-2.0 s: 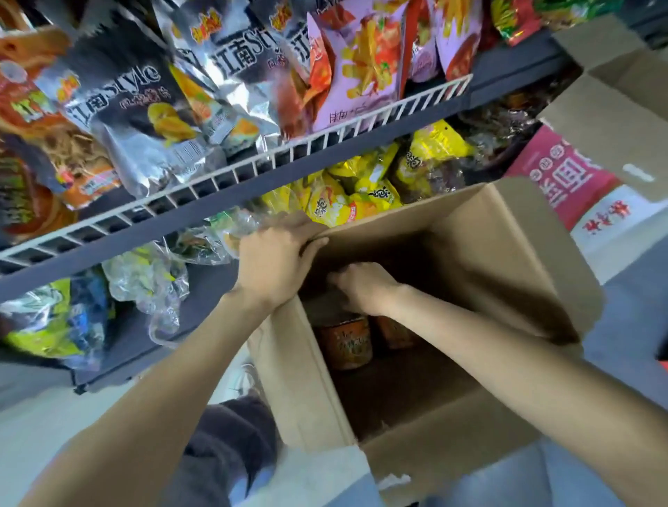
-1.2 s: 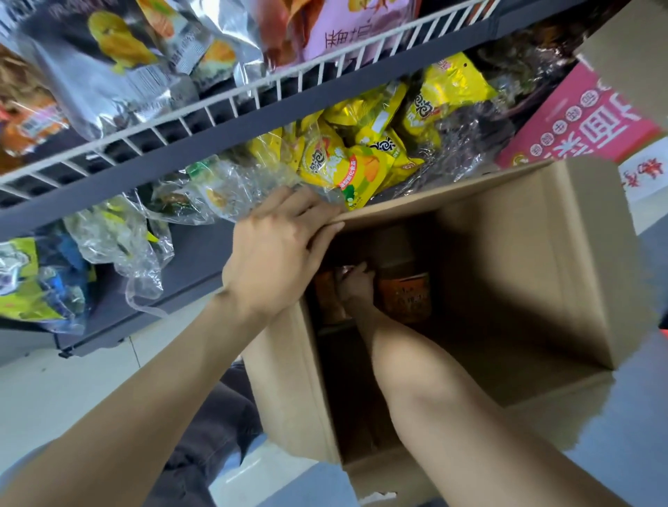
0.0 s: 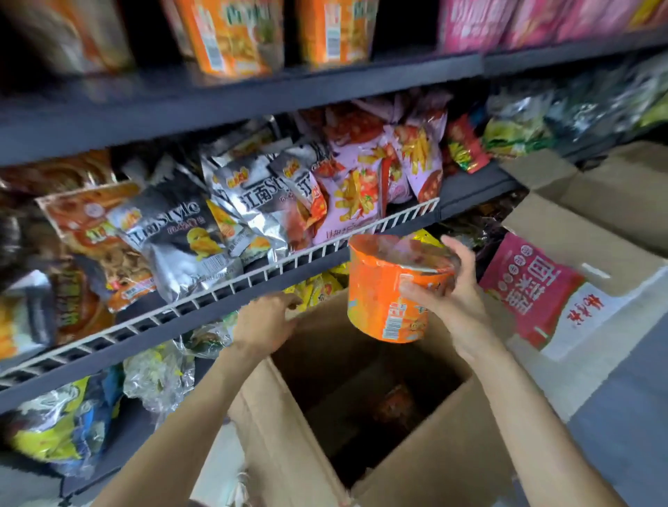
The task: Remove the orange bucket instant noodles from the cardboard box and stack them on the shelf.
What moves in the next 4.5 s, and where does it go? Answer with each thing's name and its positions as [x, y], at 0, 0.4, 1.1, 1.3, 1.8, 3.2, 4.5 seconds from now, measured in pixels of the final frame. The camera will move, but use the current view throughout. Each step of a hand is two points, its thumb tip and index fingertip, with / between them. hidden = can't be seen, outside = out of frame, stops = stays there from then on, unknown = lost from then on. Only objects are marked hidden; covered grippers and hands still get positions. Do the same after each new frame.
orange instant noodle bucket: [397, 287] [469, 8] [415, 3] stops
orange instant noodle bucket: [395, 408] [395, 408] [395, 408] [395, 408] [395, 408] [405, 367] outside
open brown cardboard box: [371, 408] [387, 309] [387, 309] [387, 309] [387, 401] [407, 416] [402, 269]
left hand: [296, 309]/[302, 296] [324, 73]/[319, 33] [328, 84]/[315, 65] [330, 168]/[331, 157] [324, 317]/[321, 308] [355, 316]/[351, 305] [292, 92]/[281, 57]
right hand: [396, 295]/[437, 238] outside [401, 75]/[402, 51] [390, 177]/[380, 168] [386, 342]/[385, 329] [388, 364]/[409, 335] outside

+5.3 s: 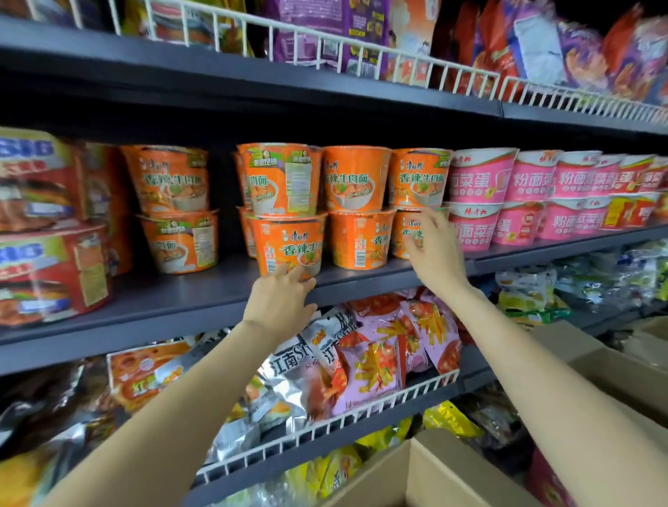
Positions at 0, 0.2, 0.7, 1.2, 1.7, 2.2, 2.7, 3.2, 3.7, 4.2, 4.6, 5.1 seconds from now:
orange instant noodle bucket: [181, 241] [181, 241] [155, 234] [177, 236] [183, 236] [180, 239] [179, 239] [182, 238] [184, 238] [179, 238] stops
left hand: [320, 295]/[317, 268] [304, 286]/[312, 265] [178, 276]/[170, 247] [162, 265]/[164, 238] [161, 252]/[164, 226] [174, 235]/[154, 205] [173, 238]/[158, 211] [173, 262]/[161, 222] [166, 254]/[164, 221] [168, 249]/[160, 208] [168, 237]/[152, 206] [172, 243]/[156, 194]
right hand: [409, 231]/[409, 212] [328, 261]/[319, 242] [193, 223]/[173, 201] [208, 220]/[210, 195] [185, 209]/[193, 196] [157, 186]/[197, 142] [167, 177]/[214, 154] [163, 189]/[218, 154] [153, 188]/[213, 147] [193, 217]/[201, 190] [192, 227]/[195, 199] [192, 224]/[194, 183]

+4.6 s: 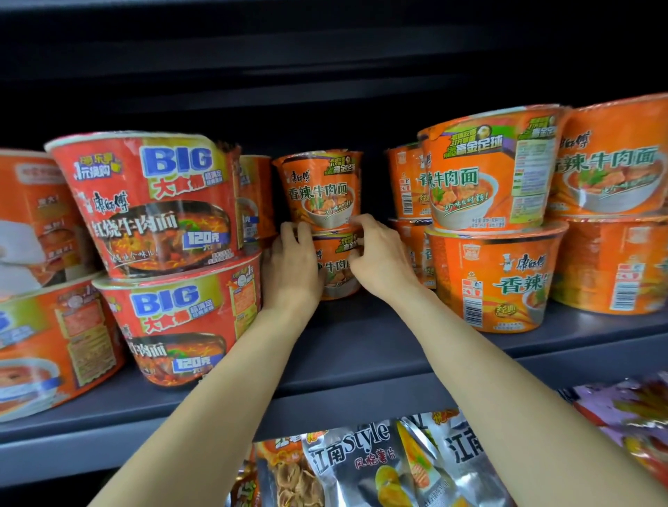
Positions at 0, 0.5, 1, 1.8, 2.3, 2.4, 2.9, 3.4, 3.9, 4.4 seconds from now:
orange instant noodle bucket: [492, 168] [492, 168] [492, 168] [442, 175] [340, 189] [339, 190] [338, 187] [337, 183] [344, 187] [353, 182]
orange instant noodle bucket: [496, 278] [496, 278] [496, 278] [460, 297] [355, 307] stops
left hand: [320, 265]/[304, 229] [324, 272]/[307, 213] [330, 280]/[310, 226] [478, 293]/[390, 215] [353, 281]/[294, 226] [351, 284]/[290, 225] [360, 207]/[289, 158] [370, 195]/[290, 156] [363, 225]/[289, 171] [346, 224]/[314, 158]
right hand: [348, 252]/[350, 216] [347, 248]/[348, 197] [344, 257]/[347, 201] [465, 296]/[501, 226] [359, 294]/[388, 236] [359, 293]/[393, 234] [372, 212]/[385, 164] [387, 223]/[384, 175] [380, 221]/[395, 164] [396, 177]/[395, 170]

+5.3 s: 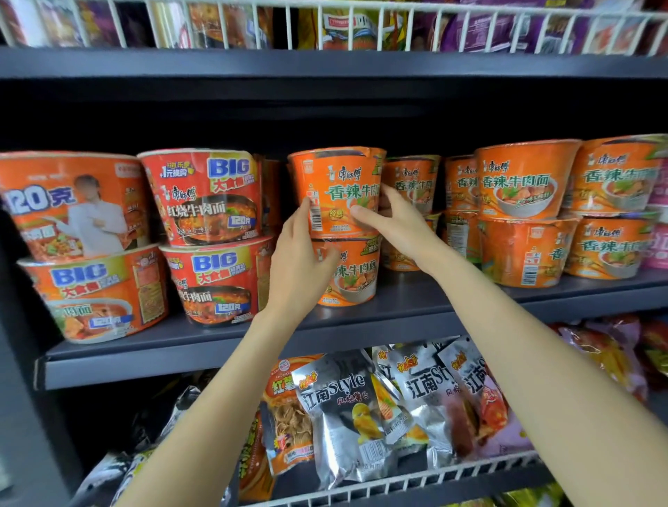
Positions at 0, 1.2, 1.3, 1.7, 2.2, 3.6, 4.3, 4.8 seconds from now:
orange instant noodle bucket: [345, 271] [343, 266] [346, 266] [346, 266] [344, 267] [340, 265] [333, 266] [333, 266]
orange instant noodle bucket: [526, 180] [526, 180] [526, 180] [526, 180] [526, 180] [526, 180] [494, 181] [435, 185]
orange instant noodle bucket: [526, 251] [526, 251] [526, 251] [526, 251] [526, 251] [522, 248] [491, 256] [447, 259]
left hand: [334, 240]/[303, 192] [364, 241]/[363, 221] [362, 243]/[360, 238] [349, 236]/[345, 226] [350, 237]/[346, 225] [352, 246]/[356, 235] [497, 266]/[446, 216] [428, 274]/[416, 229]
right hand: [345, 205]/[368, 181] [431, 237]/[422, 220] [439, 232]/[432, 217] [408, 230]/[410, 203] [390, 202]/[422, 174] [503, 239]/[508, 215] [506, 251]/[530, 205] [446, 250]/[481, 207]

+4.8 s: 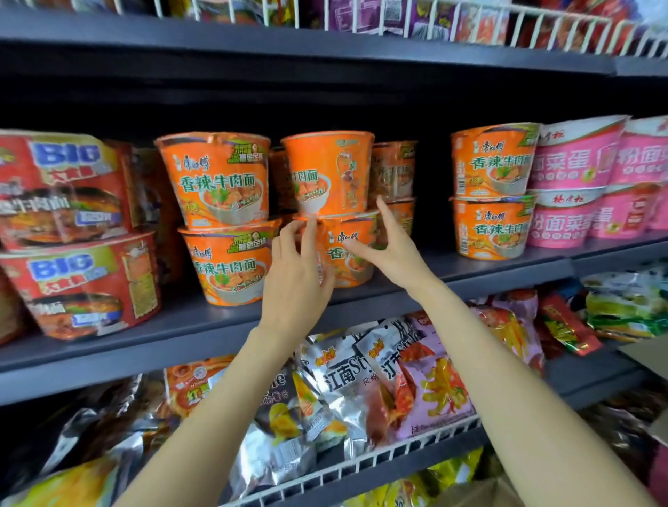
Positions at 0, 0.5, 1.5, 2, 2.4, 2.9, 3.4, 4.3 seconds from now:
orange instant noodle bucket: [342, 249] [339, 251] [339, 252] [337, 252] [335, 250] [318, 254] stops
orange instant noodle bucket: [394, 170] [394, 170] [394, 170] [394, 170] [394, 170] [394, 170] [377, 166] [357, 171]
left hand: [326, 266]/[310, 219] [329, 227]/[301, 188] [326, 227]/[300, 177] [327, 236]/[317, 202] [314, 246]/[310, 220] [398, 244]/[407, 233] [394, 240]/[395, 231] [387, 230]/[387, 189]
right hand: [342, 240]/[380, 195] [359, 193]/[384, 169] [329, 188]/[369, 154] [338, 199]/[370, 168] [340, 233]/[362, 200] [420, 230]/[418, 211] [381, 202]/[385, 191] [401, 206]/[399, 187]

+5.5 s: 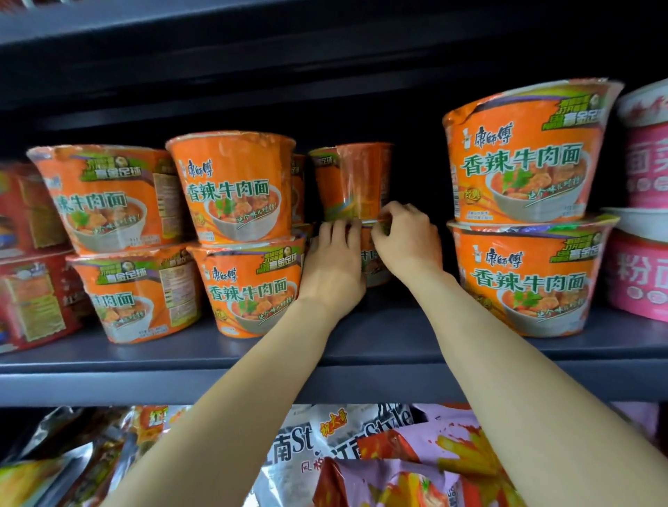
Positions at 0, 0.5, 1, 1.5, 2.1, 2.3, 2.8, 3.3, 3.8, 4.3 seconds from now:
orange instant noodle bucket: [530, 276] [530, 276] [530, 276] [530, 276] [530, 276] [530, 276] [530, 276] [530, 276] [521, 275] [383, 279]
orange instant noodle bucket: [529, 154] [529, 154] [529, 154] [529, 154] [529, 154] [529, 154] [529, 154] [529, 154] [519, 158] [366, 175]
orange instant noodle bucket: [352, 182] [349, 182] [348, 171] [351, 180] [366, 182] [363, 179] [364, 179] [360, 182] [360, 179] hidden
orange instant noodle bucket: [368, 254] [370, 254] [372, 252] [384, 265] [376, 256] [374, 254] [374, 254] [372, 254] [361, 255] hidden
left hand: [359, 266]/[354, 212] [359, 265]/[351, 217] [366, 260]/[347, 197] [376, 231]/[349, 177] [379, 249]/[342, 187] [379, 247]/[333, 187] [354, 234]/[338, 188] [360, 252]/[339, 196] [482, 239]/[422, 200] [383, 290]/[319, 214]
right hand: [375, 217]/[381, 204] [336, 172]/[374, 132] [351, 182]/[386, 135] [370, 183]/[392, 162] [365, 190]/[401, 163] [365, 203]/[399, 161] [372, 216]/[400, 170] [373, 225]/[386, 179] [575, 228]/[604, 191] [386, 251]/[422, 208]

